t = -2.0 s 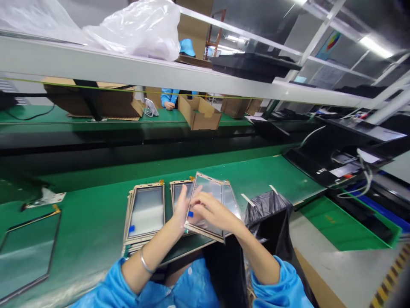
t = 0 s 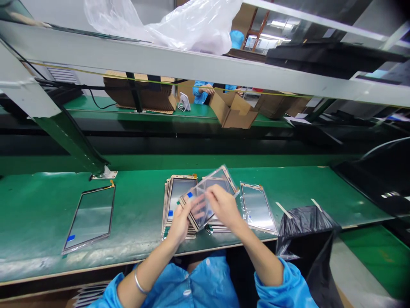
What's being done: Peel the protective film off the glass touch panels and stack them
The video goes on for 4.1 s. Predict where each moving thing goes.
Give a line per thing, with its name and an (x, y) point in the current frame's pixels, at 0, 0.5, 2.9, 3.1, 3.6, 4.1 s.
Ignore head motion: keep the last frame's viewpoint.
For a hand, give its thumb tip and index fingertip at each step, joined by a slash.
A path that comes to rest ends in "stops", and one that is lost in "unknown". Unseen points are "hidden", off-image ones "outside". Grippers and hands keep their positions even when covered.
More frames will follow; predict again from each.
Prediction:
glass touch panel: (209, 198) (199, 195) (203, 213) (207, 219) (197, 227) (191, 237)
clear protective film: (210, 195) (223, 190) hidden hidden hidden hidden
left hand: (192, 198)/(193, 191) (171, 205)/(172, 191) (195, 206)/(195, 196) (199, 217)/(201, 205) (185, 228)/(192, 220) (180, 239)/(188, 229)
right hand: (210, 191)/(208, 196) (250, 181)/(250, 184) unknown

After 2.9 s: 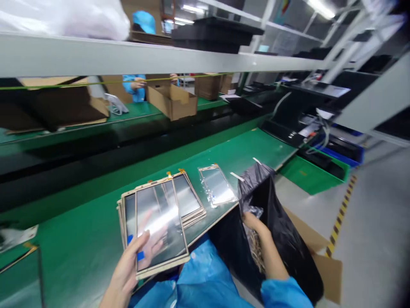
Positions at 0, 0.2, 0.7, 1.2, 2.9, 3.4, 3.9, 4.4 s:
glass touch panel: (160, 226) (163, 231) (146, 252) (140, 270) (136, 281) (119, 236) (106, 222) (96, 232)
left hand: (146, 225)/(148, 211) (150, 237)/(155, 219) (132, 262)/(146, 243) (127, 281)/(142, 257) (124, 288)/(141, 264) (105, 243)/(113, 228) (97, 233)/(96, 218) (91, 251)/(90, 229)

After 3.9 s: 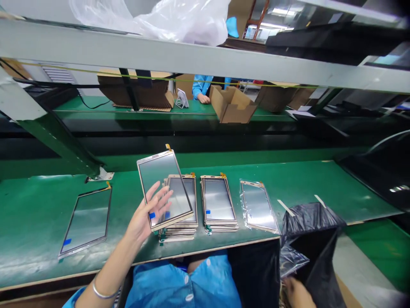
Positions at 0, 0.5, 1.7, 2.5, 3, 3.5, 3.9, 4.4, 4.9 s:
glass touch panel: (165, 189) (163, 194) (164, 198) (106, 194) outside hidden hidden hidden hidden
left hand: (159, 195)/(159, 183) (157, 206)/(158, 190) (163, 211)/(161, 194) (105, 205)/(98, 190) outside (137, 188)/(138, 181) (207, 182)/(205, 179) (218, 181)/(219, 176) (255, 190)/(253, 190)
right hand: (279, 263)/(284, 278) (203, 215)/(202, 219) (204, 224)/(203, 224) unknown

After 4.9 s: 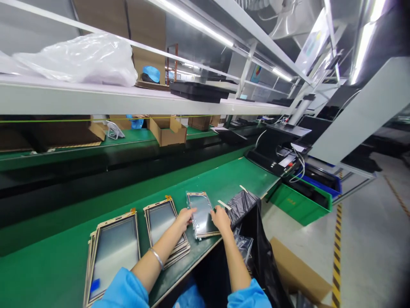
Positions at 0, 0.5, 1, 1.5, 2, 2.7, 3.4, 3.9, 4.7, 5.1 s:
glass touch panel: (202, 214) (190, 207) (161, 219) (151, 227) (143, 269) (137, 261) (47, 300) (88, 298) (136, 295) outside
clear protective film: hidden (189, 207) (157, 220) (147, 222) (177, 213) (154, 241) (162, 271) hidden hidden hidden
left hand: (197, 206)/(197, 206) (182, 206)/(184, 201) (148, 216)/(157, 208) (142, 253)/(143, 224) (109, 284)/(121, 274) (112, 296)/(107, 267) (90, 279)/(89, 293) unknown
right hand: (212, 211)/(213, 210) (198, 228)/(197, 217) (159, 253)/(151, 253) (162, 215)/(162, 219) (198, 182)/(201, 185) (160, 209)/(160, 211) (185, 236)/(185, 248) unknown

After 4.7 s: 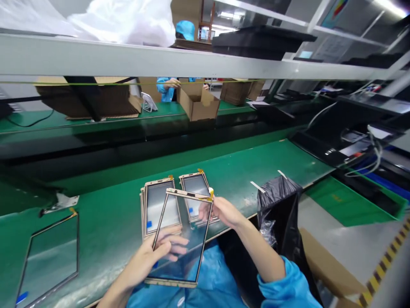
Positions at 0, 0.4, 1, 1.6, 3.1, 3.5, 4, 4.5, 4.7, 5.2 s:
glass touch panel: (181, 238) (156, 251) (150, 268) (131, 272) (143, 256) (144, 257) (140, 235) (143, 203) (146, 206) (118, 216)
left hand: (173, 242)/(181, 230) (157, 248)/(167, 237) (150, 267)/(163, 257) (142, 261)/(153, 253) (148, 252)/(156, 249) (147, 259)/(161, 251) (142, 230)/(145, 225) (140, 212)/(141, 197) (142, 215)/(141, 199) (128, 232)/(126, 215)
right hand: (212, 196)/(203, 213) (190, 202)/(195, 215) (172, 215)/(173, 221) (191, 223)/(191, 229) (178, 207)/(173, 207) (171, 208)/(171, 214) (213, 247)/(217, 254) (260, 243)/(264, 250) (225, 225)/(221, 225) (181, 225)/(179, 231)

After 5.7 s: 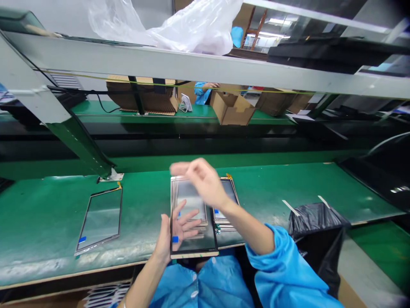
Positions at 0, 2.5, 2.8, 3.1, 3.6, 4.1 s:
glass touch panel: (193, 216) outside hidden hidden hidden hidden
glass touch panel: (101, 218) (34, 237) (49, 221) (49, 221) (49, 221) hidden
glass touch panel: (226, 197) (226, 197) (226, 197) (226, 197) (228, 197) (228, 212)
left hand: (166, 211)/(185, 201) (26, 229)/(31, 227) (84, 197)/(84, 187) (206, 192)/(206, 188) (225, 188)/(221, 180) (230, 204)/(228, 197)

